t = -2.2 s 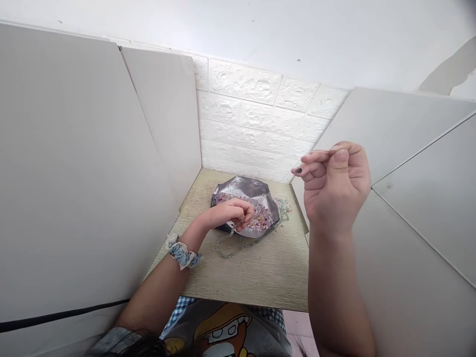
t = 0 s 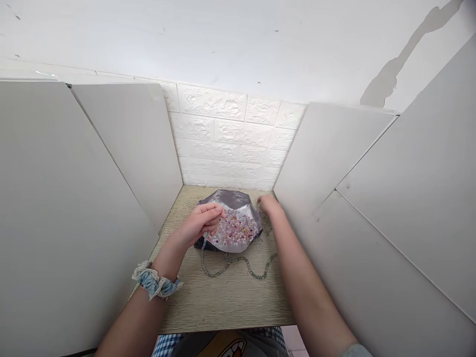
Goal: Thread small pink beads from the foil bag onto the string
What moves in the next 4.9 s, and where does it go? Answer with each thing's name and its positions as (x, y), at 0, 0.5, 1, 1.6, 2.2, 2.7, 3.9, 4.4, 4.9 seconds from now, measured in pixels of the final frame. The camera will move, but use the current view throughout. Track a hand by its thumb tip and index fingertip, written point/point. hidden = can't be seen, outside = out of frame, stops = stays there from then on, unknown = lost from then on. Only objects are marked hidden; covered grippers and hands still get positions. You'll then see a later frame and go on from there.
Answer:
long string of pale green and pink beads: (245, 262) (248, 264) (249, 264) (249, 265) (248, 265) (248, 265) (257, 276) (258, 275) (252, 270)
left hand: (222, 209)/(223, 218) (224, 208)/(224, 219) (226, 211)/(226, 221) (226, 211)/(225, 221) (228, 213)/(226, 223) (227, 213)/(226, 223) (254, 189)/(254, 196) (243, 184)/(242, 194) (194, 156)/(195, 165)
right hand: (258, 206)/(258, 205) (265, 198)/(266, 197) (262, 201)/(260, 205) (269, 201)/(264, 200) (264, 211)/(260, 212) (262, 203)/(261, 207) (254, 193)/(250, 188) (265, 185)/(259, 185) (283, 169)/(269, 182)

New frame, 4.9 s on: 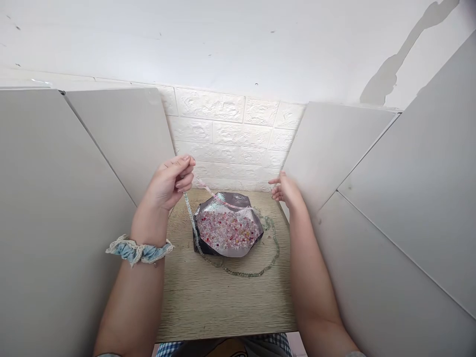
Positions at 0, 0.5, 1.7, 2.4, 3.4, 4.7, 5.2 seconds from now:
long string of pale green and pink beads: (253, 275) (249, 271) (240, 271) (241, 269) (246, 269) (251, 266) (252, 264)
left hand: (192, 159)/(192, 168) (181, 157)/(182, 165) (189, 159)/(193, 165) (216, 163)/(217, 172) (220, 162)/(222, 171) (202, 153)/(208, 165) (204, 154)/(210, 167)
right hand: (283, 170)/(270, 183) (331, 150)/(308, 149) outside/(314, 46) (238, 203)/(239, 198) (278, 184)/(276, 187) (302, 97)/(294, 106) (326, 45)/(315, 57)

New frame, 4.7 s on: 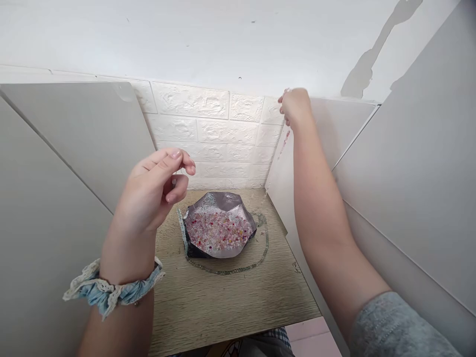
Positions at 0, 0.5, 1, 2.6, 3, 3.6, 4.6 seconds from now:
long string of pale green and pink beads: (245, 269) (246, 268) (246, 269) (245, 269) (241, 272) (258, 211) (219, 168)
left hand: (184, 154)/(191, 168) (186, 155)/(194, 170) (188, 157)/(194, 170) (187, 158)/(195, 172) (187, 158)/(194, 173) (254, 193)/(256, 202) (193, 158)/(200, 179)
right hand: (286, 92)/(279, 101) (307, 38)/(297, 51) (292, 51)/(282, 66) (258, 215)/(259, 211) unknown

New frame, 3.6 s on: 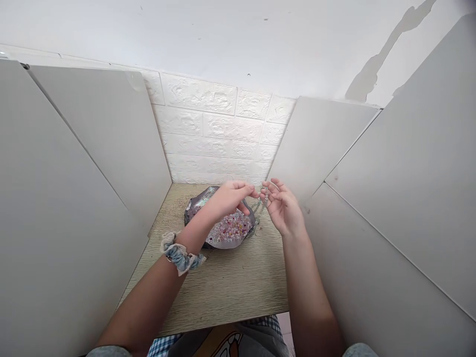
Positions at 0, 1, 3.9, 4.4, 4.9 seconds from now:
long string of pale green and pink beads: (260, 204) (225, 161) (242, 119) (238, 114) (225, 143)
left hand: (258, 186)/(258, 196) (208, 146)/(212, 167) (205, 147)/(210, 166) (204, 148)/(212, 167) (174, 142)/(184, 169)
right hand: (272, 197)/(273, 182) (275, 169)/(269, 184) unknown

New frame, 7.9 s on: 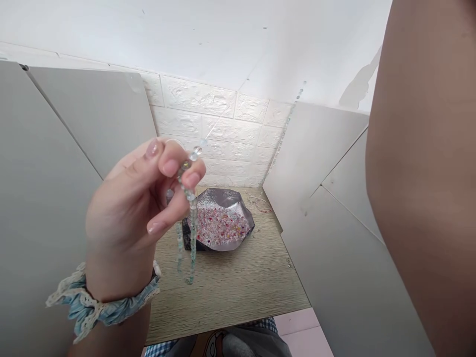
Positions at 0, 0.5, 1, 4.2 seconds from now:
long string of pale green and pink beads: (196, 155) (197, 153) (199, 189) (234, 103)
left hand: (172, 152)/(164, 176) (178, 145)/(178, 169) (180, 147)/(181, 168) (99, 23)/(125, 42)

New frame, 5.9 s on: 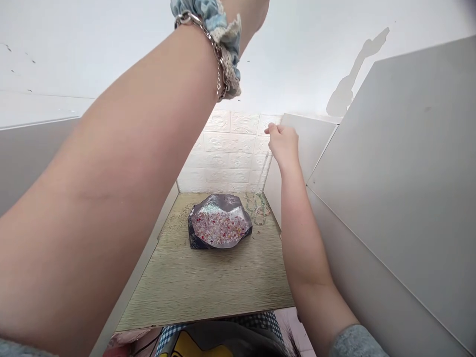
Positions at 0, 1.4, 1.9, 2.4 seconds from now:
long string of pale green and pink beads: (261, 188) hidden (254, 206) (252, 209)

